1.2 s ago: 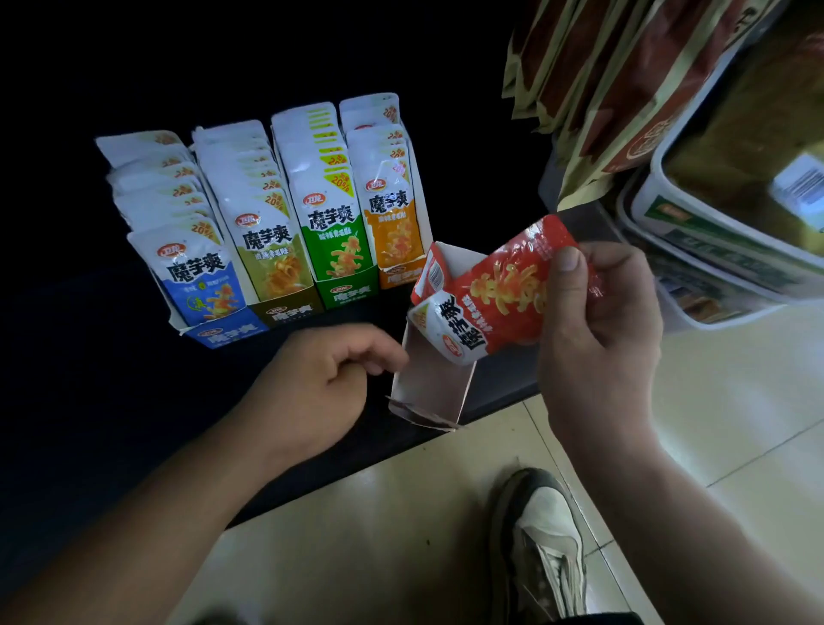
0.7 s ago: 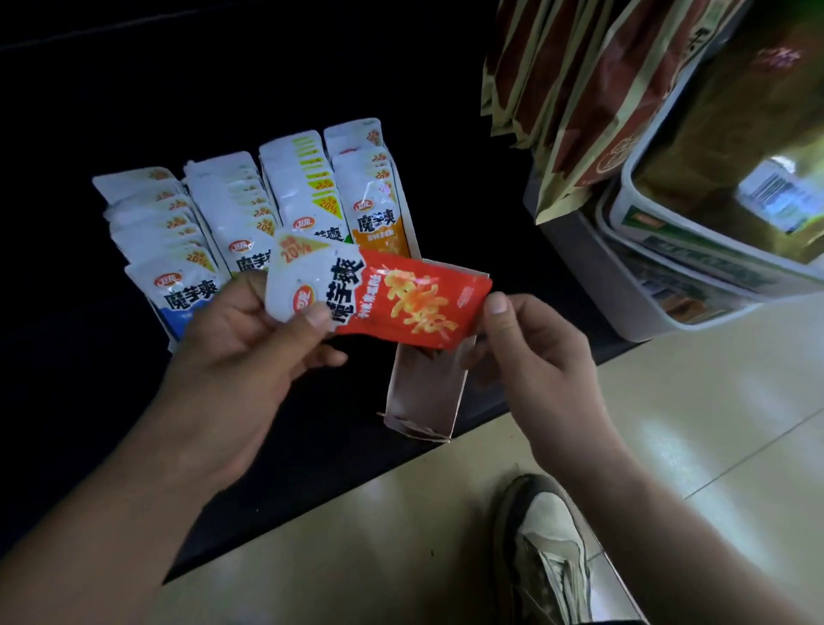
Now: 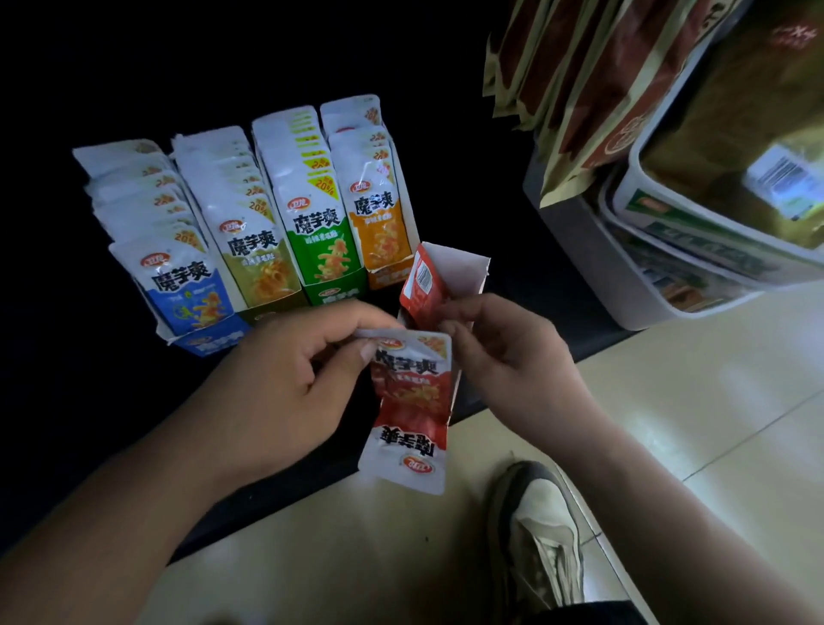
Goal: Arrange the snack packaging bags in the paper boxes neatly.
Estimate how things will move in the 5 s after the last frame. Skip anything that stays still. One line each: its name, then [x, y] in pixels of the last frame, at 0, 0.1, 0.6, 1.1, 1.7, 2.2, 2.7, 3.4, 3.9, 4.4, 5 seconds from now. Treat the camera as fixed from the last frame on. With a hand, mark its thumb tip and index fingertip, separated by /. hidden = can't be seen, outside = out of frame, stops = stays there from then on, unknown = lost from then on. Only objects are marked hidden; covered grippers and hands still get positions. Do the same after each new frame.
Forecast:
red and white paper box: [442, 316] [440, 318] [437, 343] [432, 335] [432, 335] [432, 335] [454, 335] [440, 331] [434, 324] [427, 323] [422, 318]
red konjac snack packets: [412, 393] [402, 399] [414, 421] [423, 442] [423, 442] [423, 442] [423, 442] [423, 442] [423, 442] [423, 442] [408, 423]
red konjac snack packet: [422, 286] [422, 286] [422, 286] [423, 290] [473, 316] [406, 280] [405, 384] [427, 385] [419, 392] [419, 392] hidden
red konjac snack packet: hidden hidden hidden hidden [431, 312] [431, 312] [431, 312] [431, 312] [426, 306] [421, 360] [409, 372]
left hand: [372, 341]/[415, 338] [363, 338]/[405, 325] [386, 409]/[424, 400] [375, 377]/[408, 359] [432, 370]/[438, 335] [360, 295]/[372, 283] [374, 377]/[413, 368] [370, 371]/[423, 345] [393, 299]/[381, 326] [380, 338]/[410, 318] [409, 402]/[406, 319]
right hand: [451, 328]/[441, 324] [452, 329]/[443, 324] [472, 312]/[459, 308] [441, 280]/[437, 261] [531, 286]/[500, 265] [485, 316]/[473, 316] [495, 309]/[484, 303] [498, 319]/[507, 277] [456, 346]/[463, 307] [459, 345]/[463, 324] [470, 354]/[452, 331]

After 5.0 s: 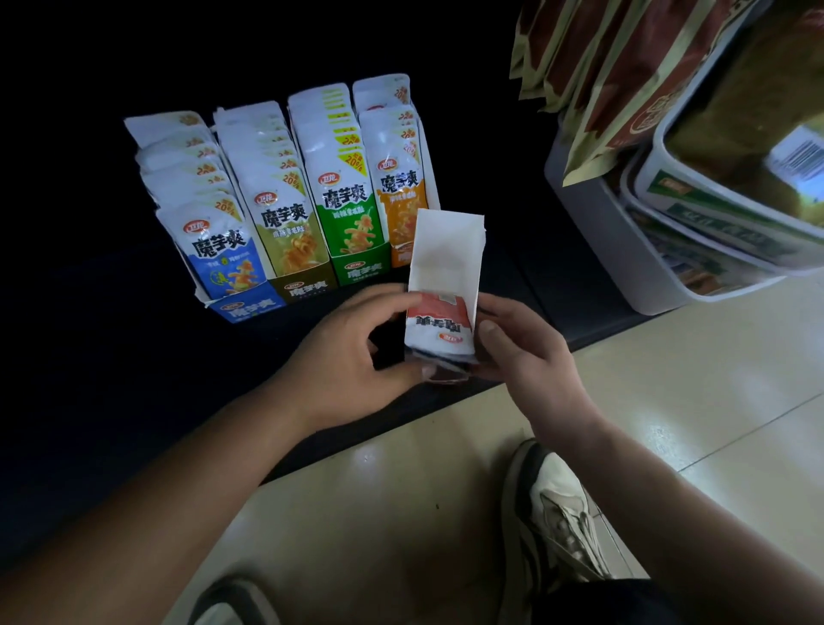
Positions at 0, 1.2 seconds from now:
red and white paper box: [445, 286] [521, 267]
red konjac snack packet: [439, 323] [527, 248]
left hand: [430, 366]/[430, 288] [494, 292]/[494, 247]
right hand: [488, 325]/[471, 303] [491, 327]/[546, 252]

